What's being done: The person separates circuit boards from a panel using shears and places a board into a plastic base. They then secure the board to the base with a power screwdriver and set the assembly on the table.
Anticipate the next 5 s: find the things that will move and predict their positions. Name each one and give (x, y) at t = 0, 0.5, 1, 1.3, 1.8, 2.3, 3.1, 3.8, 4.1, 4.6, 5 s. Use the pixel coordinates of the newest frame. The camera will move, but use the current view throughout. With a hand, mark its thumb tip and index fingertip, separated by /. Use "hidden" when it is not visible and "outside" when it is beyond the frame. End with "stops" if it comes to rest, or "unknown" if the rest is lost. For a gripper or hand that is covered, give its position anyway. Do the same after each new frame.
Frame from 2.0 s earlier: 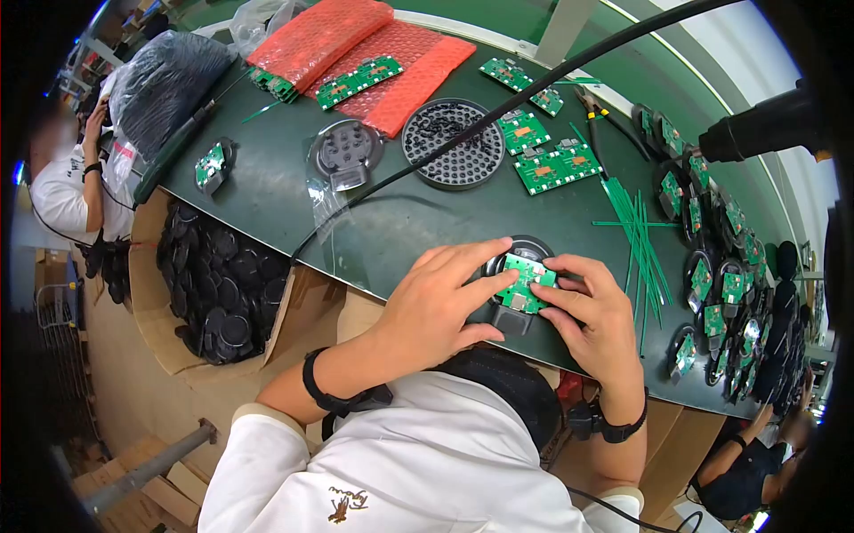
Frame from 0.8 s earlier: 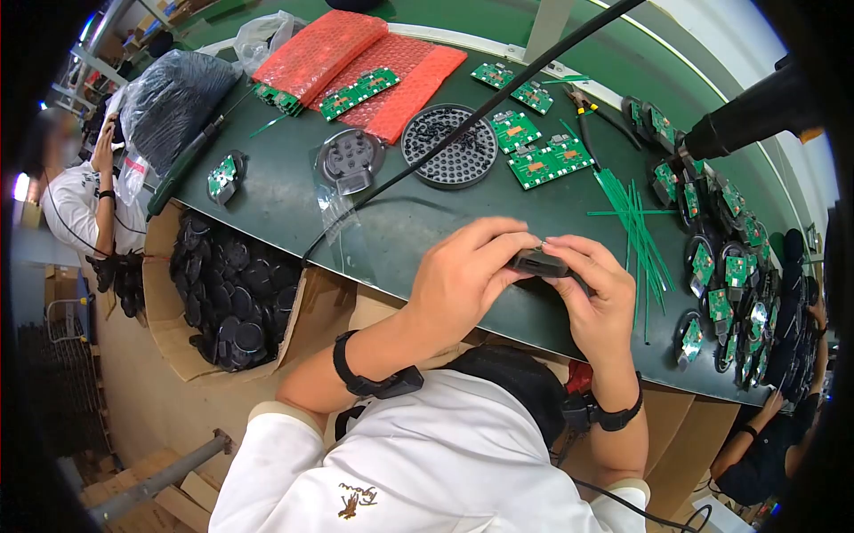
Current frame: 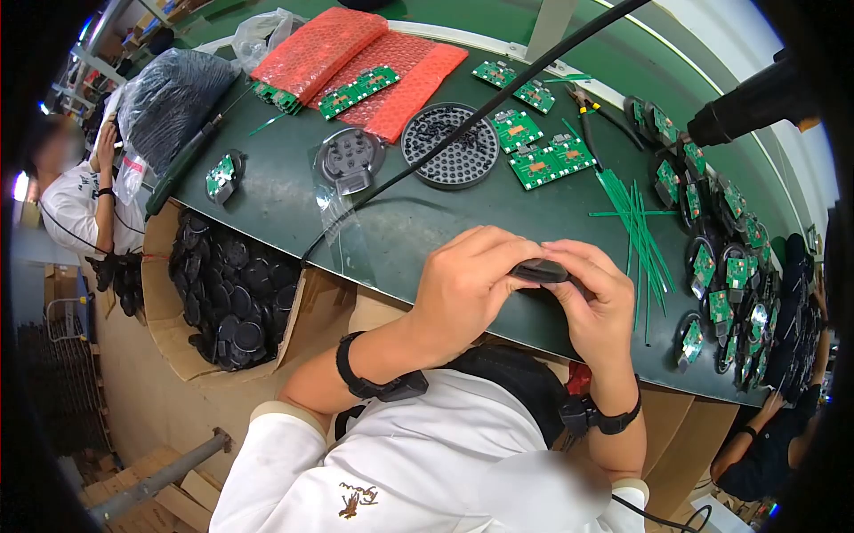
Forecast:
round black plastic base: (539, 273) (538, 269) (520, 280) (518, 278) (523, 270) stops
black and orange power screwdriver: (758, 103) (758, 103) (758, 103) (758, 103) (758, 103) (788, 114) (816, 170) hidden hidden hidden (790, 229)
left hand: (528, 278)/(536, 250) (528, 275)/(534, 249) (506, 331)/(507, 293) (506, 339)/(507, 294) (511, 327)/(516, 283) (419, 135)/(412, 121) (423, 121)/(423, 120) (437, 204)/(432, 189) (498, 216)/(502, 207) (533, 249)/(545, 227) (527, 273)/(542, 248)
right hand: (550, 278)/(547, 251) (550, 274)/(546, 249) (545, 314)/(537, 285) (534, 290)/(534, 257) (542, 272)/(537, 251) (721, 175)/(736, 147) (785, 144)/(767, 80) (795, 161)/(772, 106) (792, 122)/(734, 51) (793, 157)/(743, 59) (684, 133)/(677, 112)

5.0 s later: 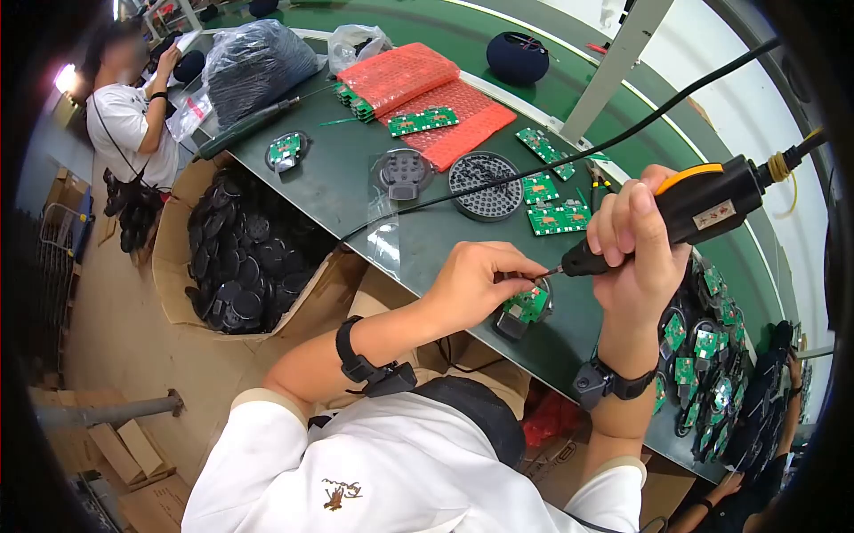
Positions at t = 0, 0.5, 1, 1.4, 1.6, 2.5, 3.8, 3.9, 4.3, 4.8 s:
round black plastic base: (524, 304) (524, 304) (529, 301) (533, 301) (533, 300) (534, 300) (573, 344) (577, 347) (571, 362) (568, 367)
small green circuit board: (527, 302) (527, 302) (533, 301) (535, 302) (535, 302) (537, 303) hidden hidden (580, 347) (579, 346)
black and orange power screwdriver: (674, 213) (654, 233) (656, 236) (630, 231) (624, 232) (608, 236) (746, 188) stops
left hand: (526, 288)/(541, 271) (525, 292)/(541, 281) (512, 342)/(532, 291) (516, 341)/(532, 295) (516, 340)/(531, 296) (516, 338)/(530, 295) (553, 349)/(564, 328) (553, 348)/(567, 330) (558, 358)/(582, 344) (555, 353)/(580, 345)
right hand: (637, 186)/(639, 177) (616, 205)/(622, 187) (621, 214)/(631, 199) (588, 216)/(604, 205) (585, 217)/(600, 205) (563, 226)/(582, 219) (587, 357)/(596, 339) (586, 363)/(597, 343) (587, 369)/(602, 355) (585, 369)/(600, 355)

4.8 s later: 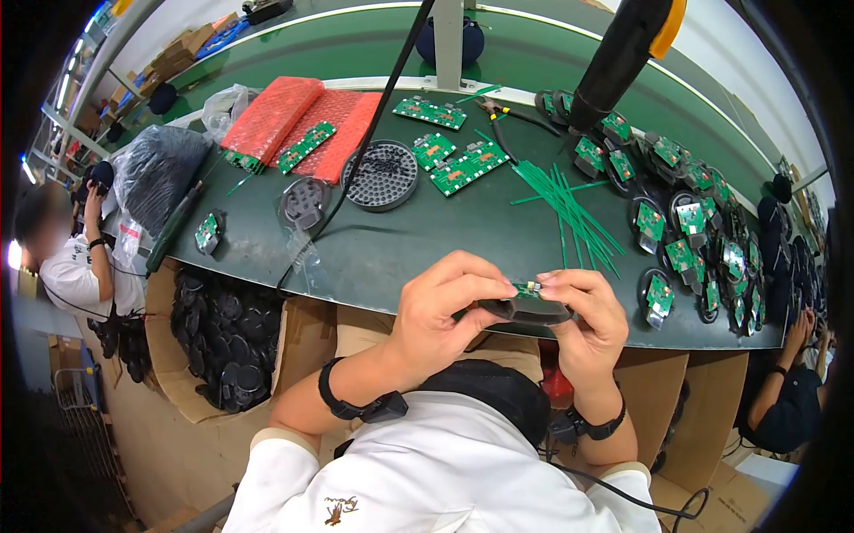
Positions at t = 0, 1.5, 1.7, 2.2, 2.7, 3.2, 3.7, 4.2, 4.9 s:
round black plastic base: (528, 313) (758, 306) (773, 318) hidden hidden hidden hidden hidden hidden
small green circuit board: (528, 288) (760, 304) hidden hidden hidden hidden hidden hidden hidden
round black plastic base: (304, 204) (304, 204) (304, 204) (304, 204) (304, 204) (304, 204) (307, 203) (323, 273) (415, 276)
small green circuit board: (432, 151) (432, 151) (432, 151) (432, 151) (432, 151) (432, 151) (432, 151) (432, 151) (449, 170)
left hand: (495, 309)/(511, 290) (481, 293)/(483, 282) (484, 292)/(482, 282) (488, 291)/(476, 282) (391, 262)/(385, 254) (222, 242)/(206, 235) (303, 200)/(285, 182) (320, 285)/(320, 237) (413, 302)/(401, 254)
right hand: (541, 310)/(544, 290) (752, 323)/(757, 326) (768, 329)/(768, 335) (765, 314)/(763, 316) (611, 296)/(608, 297) (532, 310)/(530, 308) (532, 311)/(531, 307) (476, 217)/(479, 209) (447, 169)/(452, 153)

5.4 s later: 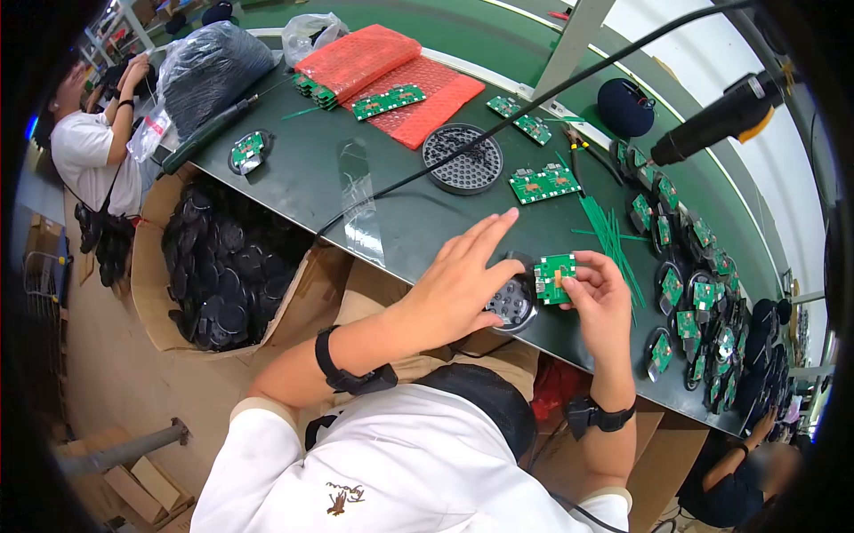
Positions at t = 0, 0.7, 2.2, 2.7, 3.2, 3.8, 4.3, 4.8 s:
round black plastic base: (508, 296) (522, 271) (516, 291) (517, 289) (518, 290) (535, 293) (530, 296) (532, 302)
small green circuit board: (555, 278) (550, 266) (534, 291) (523, 291) (522, 292) (536, 280) hidden hidden
left hand: (497, 310)/(522, 256) (499, 307)/(518, 272) (515, 292)/(527, 265) (490, 329)/(526, 276) (492, 324)/(523, 277) (519, 308)/(534, 273) (512, 303)/(529, 273) (510, 303)/(530, 276)
right hand: (566, 278)/(573, 256) (567, 261)/(567, 246) (559, 286)/(556, 271) (538, 290)/(541, 272) (543, 292)/(544, 275) (540, 305)/(547, 279) (533, 306)/(537, 279) (533, 308)/(536, 282)

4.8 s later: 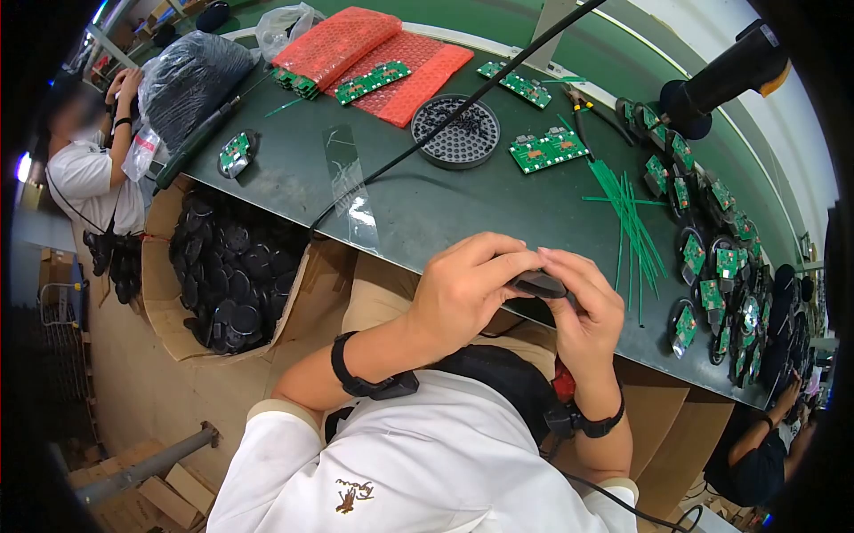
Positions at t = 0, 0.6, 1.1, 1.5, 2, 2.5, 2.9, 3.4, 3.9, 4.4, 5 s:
round black plastic base: (540, 284) (543, 291) (539, 292) (531, 288) (527, 285) (527, 287) (527, 288) (529, 288) (528, 288) (526, 293) (519, 274)
left hand: (517, 284)/(536, 254) (521, 288)/(536, 260) (517, 289)/(534, 265) (512, 286)/(529, 263) (509, 286)/(525, 261) (507, 282)/(524, 264) (499, 278)/(523, 263) (503, 280)/(519, 264) (520, 295)/(522, 269) (514, 298)/(521, 272) (505, 317)/(523, 282)
right hand: (543, 289)/(544, 260) (550, 299)/(551, 267) (546, 300)/(546, 271) (556, 288)/(544, 271) (552, 282)/(541, 269) (550, 283)/(539, 271) (550, 284)/(540, 271) (535, 297)/(538, 275) stops

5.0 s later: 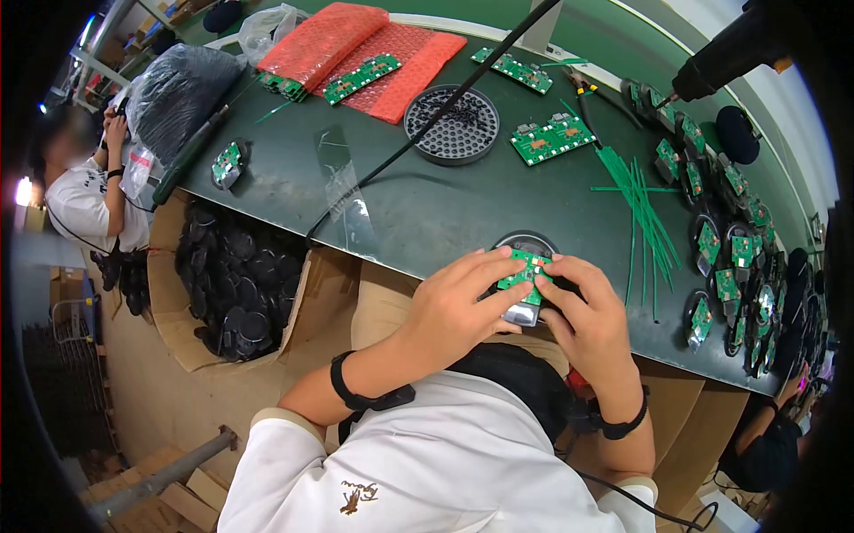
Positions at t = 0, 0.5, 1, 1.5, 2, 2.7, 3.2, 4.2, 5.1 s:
black and orange power screwdriver: (731, 53) (731, 53) (731, 53) (731, 53) (731, 53) (788, 102) hidden (718, 202) (702, 198)
round black plastic base: (526, 276) (530, 266) (527, 264) (532, 258) (535, 260) (533, 268) stops
small green circuit board: (526, 276) (533, 269) (529, 269) (535, 260) (538, 261) (536, 272) stops
left hand: (513, 322)/(530, 285) (522, 327)/(529, 274) (516, 327)/(529, 275) (521, 315)/(532, 268) (523, 313)/(534, 266) (425, 117)/(418, 111) (424, 116)/(418, 108) (522, 256)/(528, 242) (524, 258)/(536, 240)
right hand: (549, 308)/(545, 281) (551, 317)/(549, 272) (544, 261)/(546, 251) (548, 252)/(550, 239) (572, 248)/(574, 230) (783, 100)/(760, 43) unknown

